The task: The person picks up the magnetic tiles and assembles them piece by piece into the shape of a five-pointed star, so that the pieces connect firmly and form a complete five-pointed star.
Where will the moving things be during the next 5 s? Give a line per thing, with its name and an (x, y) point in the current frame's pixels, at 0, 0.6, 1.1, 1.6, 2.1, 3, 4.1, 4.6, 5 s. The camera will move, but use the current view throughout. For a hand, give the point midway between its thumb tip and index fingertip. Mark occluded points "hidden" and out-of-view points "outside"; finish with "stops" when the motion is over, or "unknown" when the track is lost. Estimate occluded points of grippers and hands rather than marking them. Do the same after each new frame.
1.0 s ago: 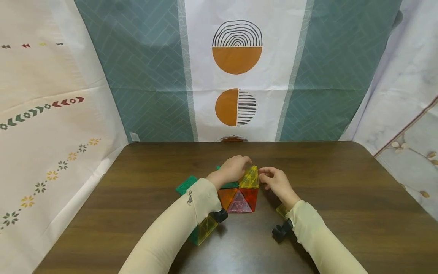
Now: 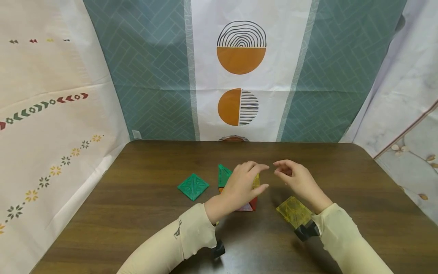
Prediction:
yellow magnetic tile pair: (294, 212) (294, 212) (294, 212) (291, 210) (291, 211) (288, 203) (277, 193) (269, 194) (264, 195)
left hand: (267, 177) (281, 202) (287, 212) (290, 216) (291, 216) (290, 209) (268, 189) (261, 198) (258, 204)
right hand: (273, 169) (286, 186) (295, 198) (303, 209) (302, 210) (299, 198) (286, 182) (272, 181) (262, 184)

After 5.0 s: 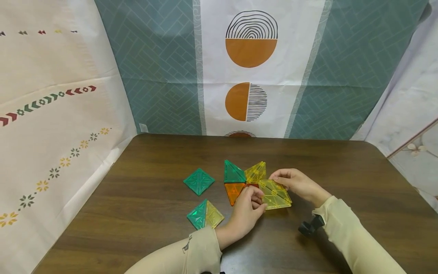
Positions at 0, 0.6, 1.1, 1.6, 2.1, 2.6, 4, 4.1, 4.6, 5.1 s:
left hand: (264, 201) (262, 206) (260, 204) (260, 204) (260, 204) (261, 203) (246, 199) (242, 200) (218, 207) (203, 220)
right hand: (269, 181) (264, 184) (262, 183) (261, 183) (262, 183) (261, 184) (268, 177) (269, 174) (261, 180) (235, 202)

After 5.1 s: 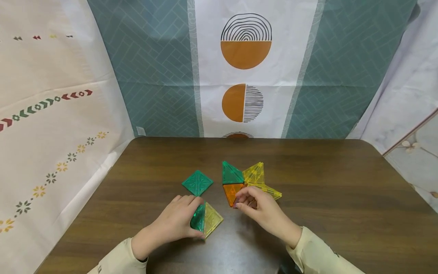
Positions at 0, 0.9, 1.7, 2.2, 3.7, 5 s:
green and yellow magnetic tile pair: (205, 220) (206, 219) (211, 214) (218, 208) (244, 204) (246, 205)
left hand: (202, 222) (202, 226) (205, 225) (211, 221) (239, 209) (243, 211)
right hand: (234, 203) (217, 218) (221, 209) (228, 202) (250, 203) (249, 206)

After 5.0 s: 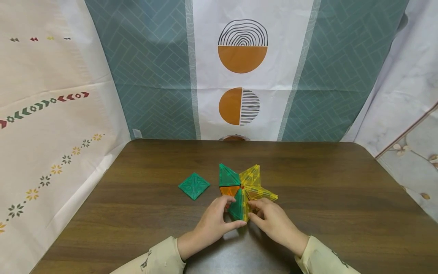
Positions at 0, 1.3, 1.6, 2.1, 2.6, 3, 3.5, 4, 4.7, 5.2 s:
green magnetic tile pair: (197, 185) (197, 185) (197, 185) (197, 185) (191, 186) (189, 185) (188, 185) (189, 182) (192, 177) (195, 179)
left hand: (239, 214) (215, 189) (205, 183) (194, 184) (192, 188) (192, 188) (192, 188) (192, 185) (194, 176) (189, 177)
right hand: (246, 209) (237, 191) (225, 181) (210, 177) (203, 177) (202, 182) (200, 184) (201, 177) (205, 167) (204, 166)

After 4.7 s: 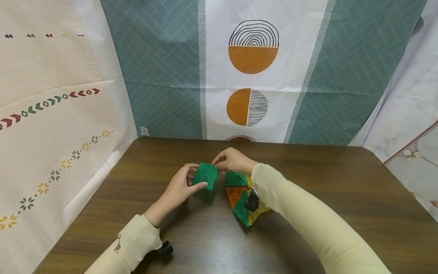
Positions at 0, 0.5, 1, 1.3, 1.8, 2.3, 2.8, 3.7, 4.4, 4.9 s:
green magnetic tile pair: (206, 177) (209, 179) (216, 186) (219, 189) (222, 192) (224, 195) (226, 197) (228, 198) stops
left hand: (201, 175) (196, 177) (201, 190) (205, 193) (208, 197) (212, 200) (215, 202) (215, 202) (211, 193) (210, 182)
right hand: (212, 167) (211, 165) (213, 171) (215, 174) (216, 179) (215, 185) (215, 187) (213, 190) (212, 188) (218, 183)

